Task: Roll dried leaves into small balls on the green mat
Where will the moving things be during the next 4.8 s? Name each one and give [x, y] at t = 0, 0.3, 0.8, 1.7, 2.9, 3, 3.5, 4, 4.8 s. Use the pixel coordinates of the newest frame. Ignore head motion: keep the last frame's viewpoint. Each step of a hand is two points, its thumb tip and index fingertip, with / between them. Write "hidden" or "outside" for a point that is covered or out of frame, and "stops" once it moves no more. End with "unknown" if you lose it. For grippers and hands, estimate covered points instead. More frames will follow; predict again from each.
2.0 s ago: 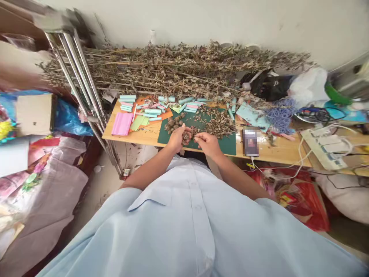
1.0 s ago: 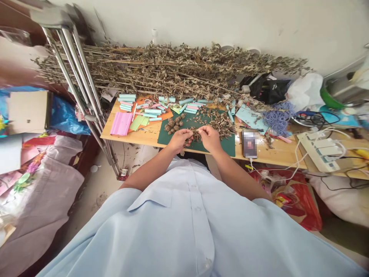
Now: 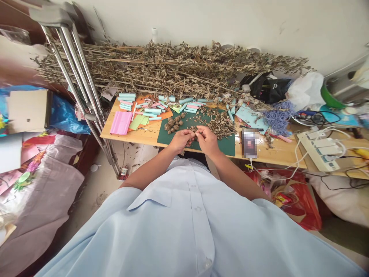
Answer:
left hand: [197, 134]/[193, 138] [197, 135]/[194, 138] [197, 135]/[194, 137] [195, 133]/[196, 132] [199, 136]/[196, 139] [199, 136]/[196, 139] [197, 139]/[196, 140] [197, 138]/[196, 141] [194, 139]/[195, 128]
right hand: [198, 134]/[197, 127] [198, 134]/[197, 126] [198, 133]/[197, 127] [198, 132]/[199, 127] [199, 134]/[199, 130] [199, 134]/[199, 130] [198, 135]/[198, 131] [199, 136]/[198, 131] [192, 153]/[190, 153]

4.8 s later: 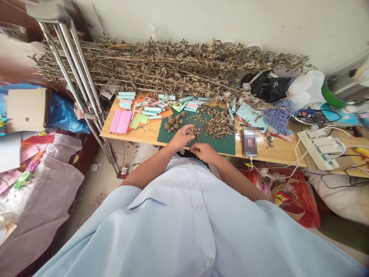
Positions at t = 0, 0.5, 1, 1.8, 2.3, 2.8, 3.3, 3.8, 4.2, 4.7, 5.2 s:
left hand: [195, 138]/[195, 127] [196, 142]/[196, 126] [197, 135]/[196, 133] [195, 132]/[192, 134] [195, 132]/[192, 134] [196, 134]/[194, 136] [195, 133]/[193, 134] [196, 133]/[193, 135] [195, 131]/[193, 132] [198, 131]/[194, 133] [195, 129]/[191, 132]
right hand: [193, 152]/[191, 152] [196, 135]/[194, 133] [198, 130]/[198, 126] [204, 127]/[205, 123] [205, 125]/[205, 124] [195, 129]/[197, 124] [199, 125]/[199, 124] [197, 128]/[198, 124] [200, 126]/[202, 122] [196, 129]/[197, 124] [198, 127]/[199, 124]

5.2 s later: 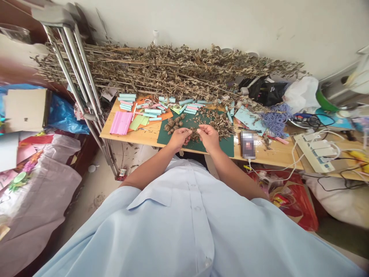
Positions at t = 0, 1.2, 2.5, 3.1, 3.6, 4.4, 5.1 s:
right hand: [198, 129]/[199, 126] [195, 134]/[196, 128] [196, 133]/[196, 129] [196, 133]/[197, 128] [195, 133]/[196, 127] [196, 131]/[196, 130] [194, 136]/[194, 132]

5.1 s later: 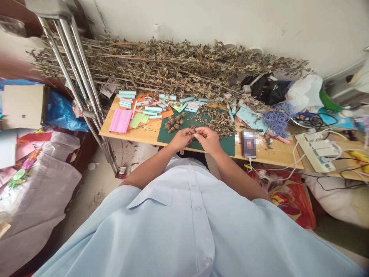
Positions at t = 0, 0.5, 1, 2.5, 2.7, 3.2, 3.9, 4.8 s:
left hand: [195, 136]/[195, 136] [197, 135]/[196, 137] [196, 135]/[194, 135] [193, 127]/[192, 133] [194, 129]/[190, 133] [196, 130]/[194, 134] [196, 133]/[191, 136] [196, 134]/[191, 136]
right hand: [195, 135]/[195, 131] [198, 130]/[199, 125] [199, 129]/[199, 126] [201, 129]/[200, 130] [196, 137]/[194, 136] [196, 133]/[196, 129] [197, 132]/[196, 129] [194, 131]/[195, 127]

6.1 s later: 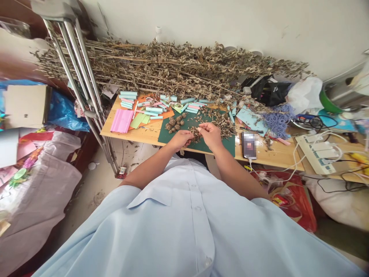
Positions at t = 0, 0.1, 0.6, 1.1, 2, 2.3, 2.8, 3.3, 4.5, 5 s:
left hand: [196, 137]/[192, 139] [195, 136]/[191, 139] [194, 137]/[191, 139] [195, 136]/[191, 138] [198, 129]/[193, 133] [201, 134]/[196, 137] [196, 135]/[194, 137] [194, 135]/[193, 138] [194, 128]/[192, 129] [201, 131]/[195, 134]
right hand: [198, 128]/[199, 126] [198, 129]/[198, 127] [196, 134]/[192, 126] [198, 130]/[197, 124] [199, 126]/[200, 122] [198, 127]/[199, 122] [200, 126]/[200, 122] [204, 124]/[206, 119] [201, 126]/[202, 122] [197, 126]/[199, 123]

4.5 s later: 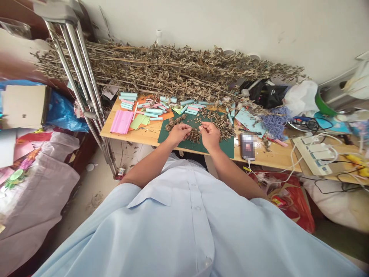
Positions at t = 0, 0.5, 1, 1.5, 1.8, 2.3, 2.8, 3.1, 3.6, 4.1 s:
left hand: [193, 129]/[192, 130] [201, 132]/[195, 135] [199, 134]/[194, 136] [197, 133]/[193, 136] [197, 134]/[192, 136] [187, 121]/[190, 131] [192, 125]/[194, 131] [189, 122]/[192, 128] [195, 126]/[193, 133] [195, 132]/[192, 135]
right hand: [200, 127]/[201, 123] [197, 127]/[198, 124] [200, 126]/[201, 122] [197, 127]/[196, 126] [196, 129]/[197, 126] [190, 149]/[189, 146] [194, 131]/[195, 129] [197, 130]/[196, 129] [192, 132]/[191, 133] [195, 131]/[195, 128]

